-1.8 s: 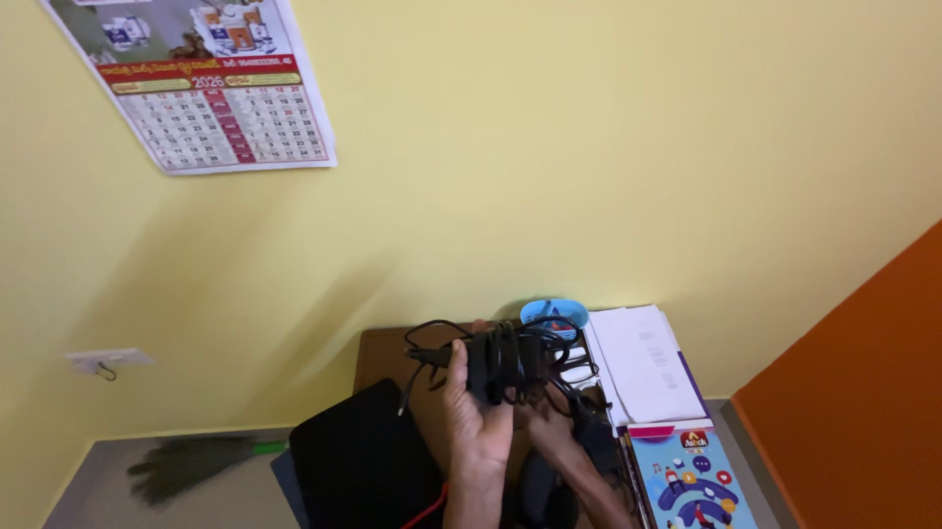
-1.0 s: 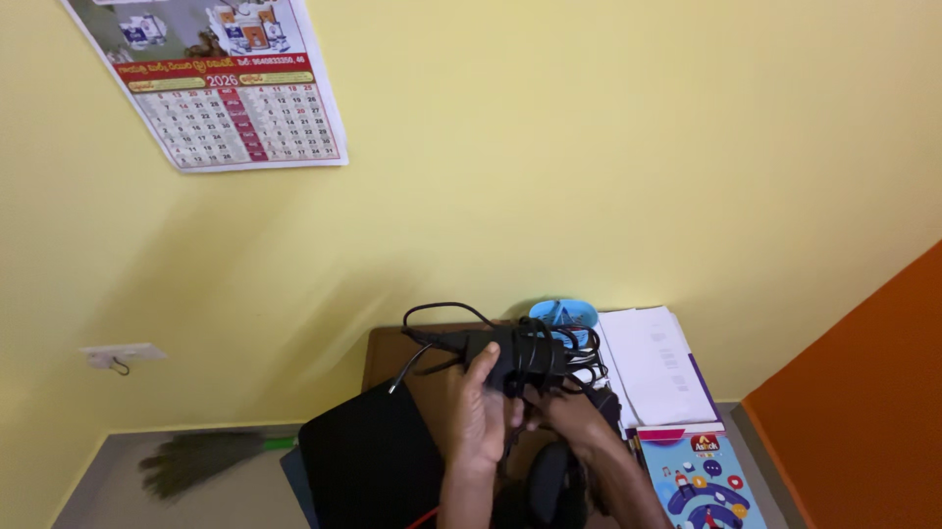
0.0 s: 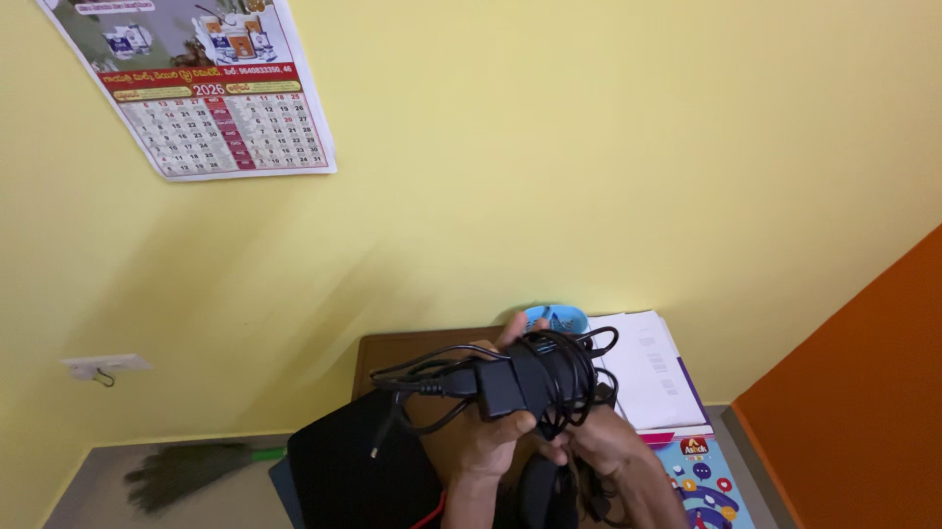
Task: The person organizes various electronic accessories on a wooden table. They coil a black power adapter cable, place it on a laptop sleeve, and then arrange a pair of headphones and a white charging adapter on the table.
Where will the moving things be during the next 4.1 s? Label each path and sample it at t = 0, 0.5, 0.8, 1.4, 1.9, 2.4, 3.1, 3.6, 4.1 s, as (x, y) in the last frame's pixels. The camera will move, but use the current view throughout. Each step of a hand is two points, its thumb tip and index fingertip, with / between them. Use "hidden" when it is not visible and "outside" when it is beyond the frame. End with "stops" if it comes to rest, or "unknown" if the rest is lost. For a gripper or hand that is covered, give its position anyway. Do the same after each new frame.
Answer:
black power adapter with coiled cable: (523, 382) (486, 353) (494, 360) (505, 371) (520, 391) (523, 395) (518, 394) (511, 400) (516, 380)
left hand: (534, 418)/(508, 336) (493, 364)/(459, 330) (520, 375)/(480, 336) (525, 375)/(507, 344) (530, 366)/(531, 364) (536, 397)/(539, 369) (542, 406)/(535, 379) (482, 368)/(504, 352) (485, 356)/(498, 347)
right hand: (541, 410)/(550, 424) (504, 423)/(493, 446) (524, 407)/(515, 430) (542, 417)/(543, 407) (566, 420)/(558, 411) (560, 421)/(557, 412) (542, 425)/(564, 419) (602, 370)/(595, 378) (520, 447)/(540, 345)

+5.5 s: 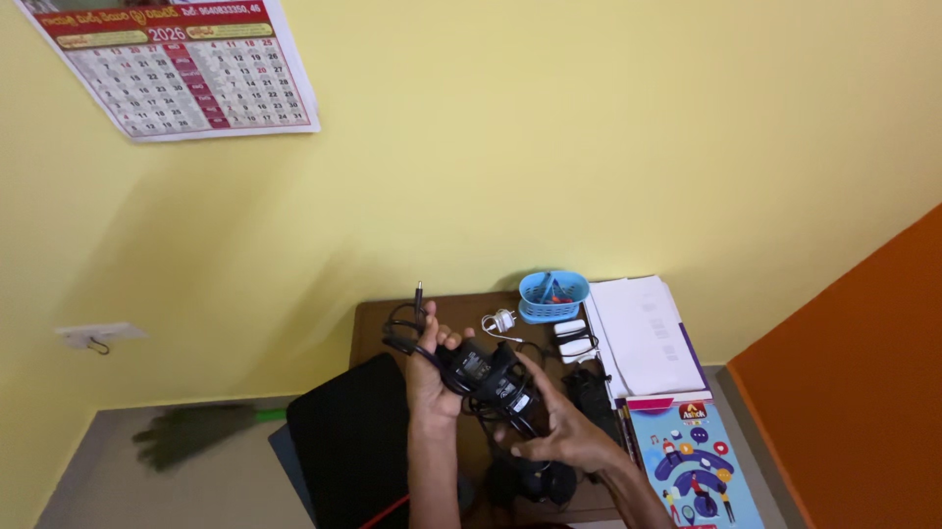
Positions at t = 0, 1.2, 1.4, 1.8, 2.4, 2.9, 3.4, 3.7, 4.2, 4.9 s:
black power adapter with coiled cable: (483, 376) (506, 354) (511, 351) (510, 363) (494, 401) (479, 404) (488, 408) (481, 407) (485, 396) (434, 338)
left hand: (429, 320)/(433, 308) (489, 340)/(512, 318) (496, 351)/(515, 318) (498, 379)/(505, 324) (499, 379)/(499, 346) (473, 369)/(458, 334) (484, 382)/(473, 363) (489, 392)/(462, 374) (483, 390)/(467, 379) (412, 343)/(414, 340)
right hand: (518, 457)/(516, 358) (565, 368)/(576, 310) (567, 381)/(552, 338) (534, 405)/(522, 391) (505, 441)/(510, 412) (503, 439)/(507, 404) (508, 430)/(506, 415) (507, 428)/(503, 413) (510, 414)/(508, 403) (441, 347)/(441, 340)

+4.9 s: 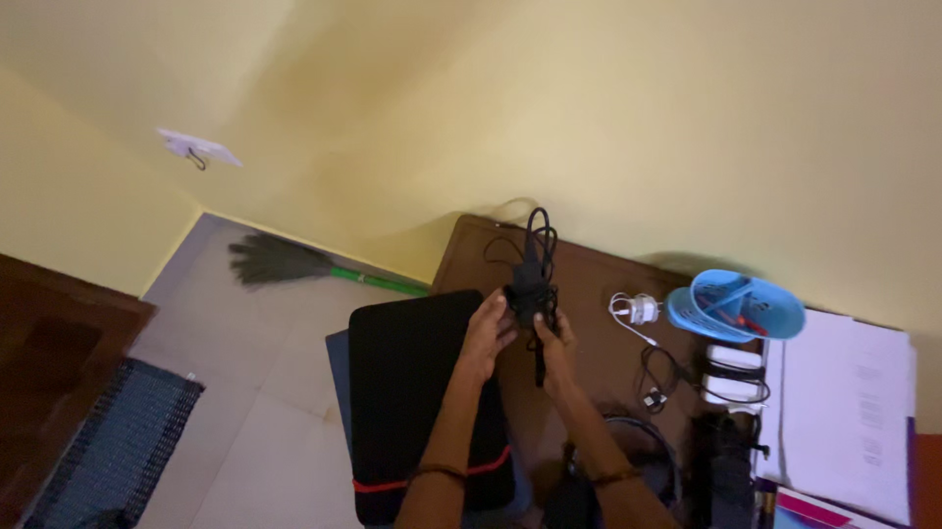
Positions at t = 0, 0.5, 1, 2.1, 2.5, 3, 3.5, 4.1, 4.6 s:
black power adapter with coiled cable: (531, 291) (515, 269) (501, 269) stops
white charger with cable: (639, 310) (639, 310) (639, 310) (581, 363) (524, 437) (527, 439) (528, 439) (539, 450) (539, 450)
black laptop sleeve with red stripe: (419, 404) (419, 404) (419, 404) (419, 404) (419, 404) (417, 399) (417, 397) (424, 408) (424, 442)
left hand: (501, 297)/(506, 288) (491, 291)/(493, 283) (494, 302)/(495, 291) (510, 373)/(510, 362) (416, 402)/(404, 389) (363, 424)/(331, 421) (380, 430)/(343, 423) (379, 437)/(365, 425) (350, 453)/(346, 439)
right hand: (537, 316)/(540, 304) (519, 292)/(531, 282) (498, 297)/(515, 274) (562, 372)/(586, 351) (513, 451)/(538, 433) (524, 448)/(536, 425) (510, 461)/(518, 434) (480, 477)/(488, 441) (487, 477)/(492, 456)

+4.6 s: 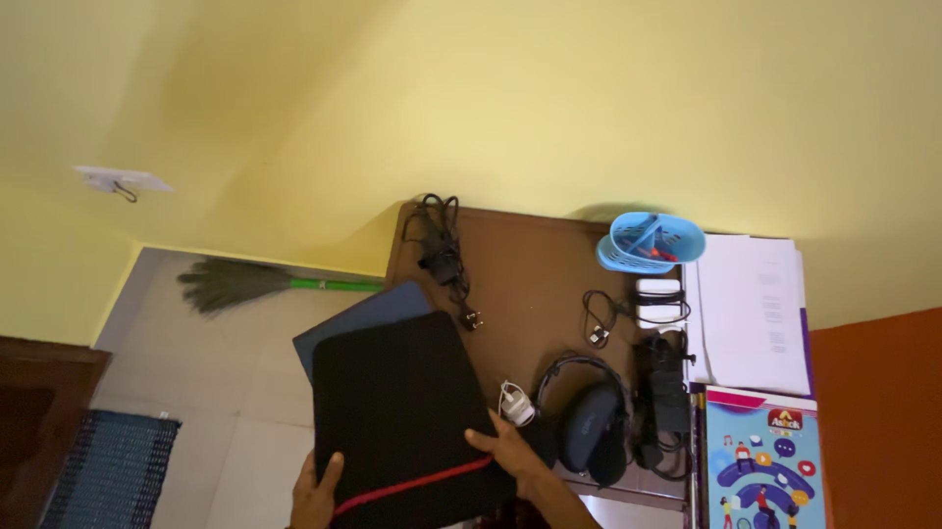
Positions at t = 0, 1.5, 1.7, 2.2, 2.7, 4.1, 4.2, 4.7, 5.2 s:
black laptop sleeve with red stripe: (406, 422) (538, 290) (521, 287) (517, 289) (517, 287) (527, 290) stops
thin black USB cable: (599, 316) (599, 316) (599, 316) (599, 316) (599, 316) (609, 366) (609, 364) (644, 391) (714, 396)
left hand: (338, 449)/(333, 438) (490, 319)/(479, 303) (476, 323)/(458, 301) (470, 324)/(445, 305) (466, 339)/(446, 317) (581, 356)/(566, 341) (595, 358)/(588, 344) (621, 369)/(630, 365) (586, 399)/(592, 387)
right hand: (468, 433)/(470, 417) (583, 315)/(593, 287) (570, 310)/(583, 284) (571, 315)/(581, 303) (579, 311)/(581, 311) (634, 409)/(635, 400) (619, 418)/(622, 403) (653, 411)/(653, 391) (737, 412)/(723, 401)

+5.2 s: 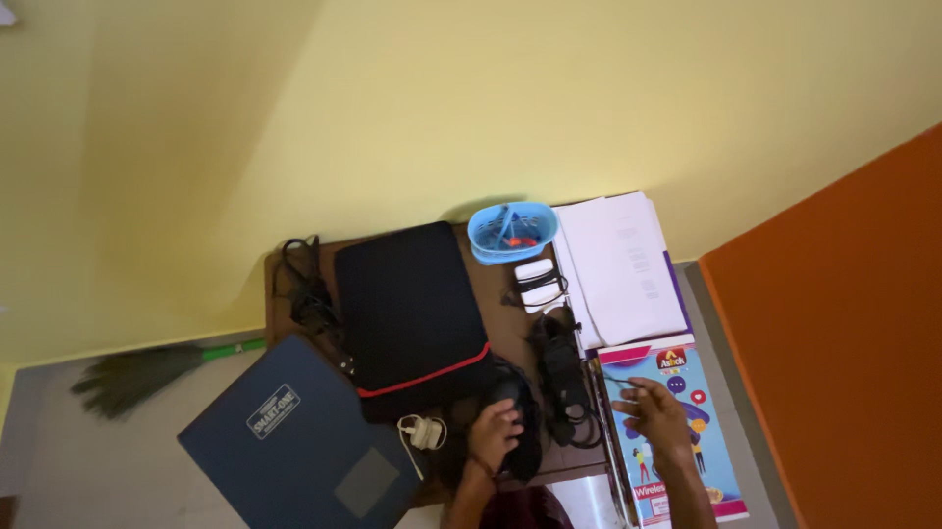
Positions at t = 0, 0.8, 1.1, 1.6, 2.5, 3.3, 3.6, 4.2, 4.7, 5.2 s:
white charger with cable: (422, 432) (422, 432) (422, 432) (422, 432) (422, 432) (422, 432) (422, 432) (437, 460) (375, 469) (345, 477)
blue Smart-One file folder: (299, 442) (319, 467) (320, 476) (308, 477) (313, 441) (420, 336) (421, 338) (416, 337) (427, 337) (423, 343)
left hand: (509, 415)/(514, 399) outside outside outside outside (365, 398)/(365, 399) (339, 413)/(361, 400) (451, 463)/(441, 442) (387, 464)/(376, 455) (349, 455)/(329, 431)
right hand: (642, 391)/(630, 382) (518, 396)/(512, 379) (432, 481)/(427, 472) (417, 462)/(409, 477) (431, 491)/(440, 459) (487, 399)/(490, 387) (495, 390)/(497, 385) (501, 370)/(495, 373) (505, 384)/(504, 382) (490, 400)/(506, 384)

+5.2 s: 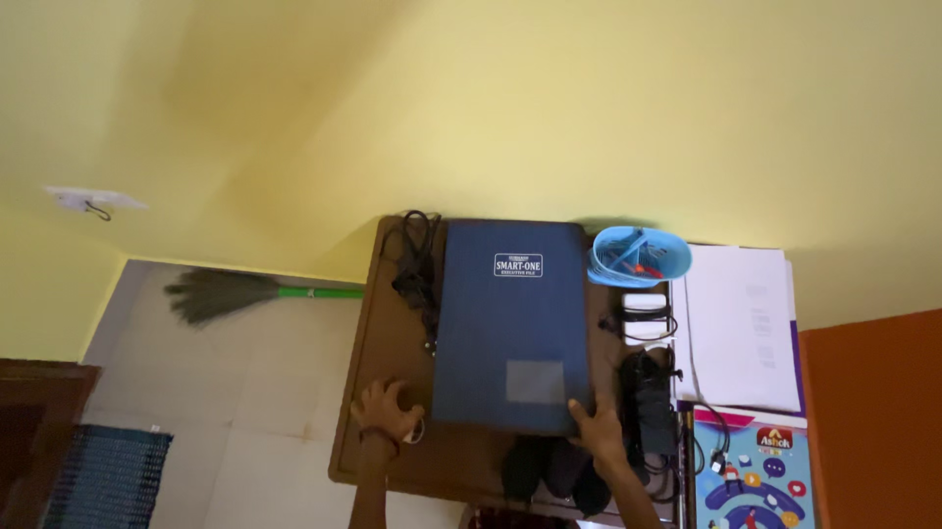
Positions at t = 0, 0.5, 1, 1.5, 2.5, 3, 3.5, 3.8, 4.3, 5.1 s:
black power adapter with coiled cable: (414, 282) (413, 272) (398, 265) stops
dark oval glasses case: (565, 467) (565, 467) (565, 467) (565, 467) (593, 466) (600, 469) (644, 476) (645, 459) (532, 447) (460, 245)
black headphones: (556, 472) (556, 472) (556, 472) (556, 472) (577, 457) (581, 471) (582, 482) (586, 482) (577, 482) (570, 463)
left hand: (419, 411)/(404, 383) (431, 317)/(413, 311) (407, 320)/(389, 310) (400, 336)/(384, 324) (549, 486)/(532, 436) (538, 480)/(538, 438) (547, 484)/(534, 439) (552, 494)/(539, 445) (548, 511)/(535, 459) (428, 456)/(426, 444)
right hand: (570, 399)/(585, 389) (562, 400)/(587, 384) (561, 397)/(586, 383) (559, 407)/(587, 369) (563, 449)/(609, 410) (561, 447)/(625, 404) (644, 427)/(625, 394) (654, 408)/(621, 392) (533, 415)/(542, 371) (487, 270)/(479, 218)

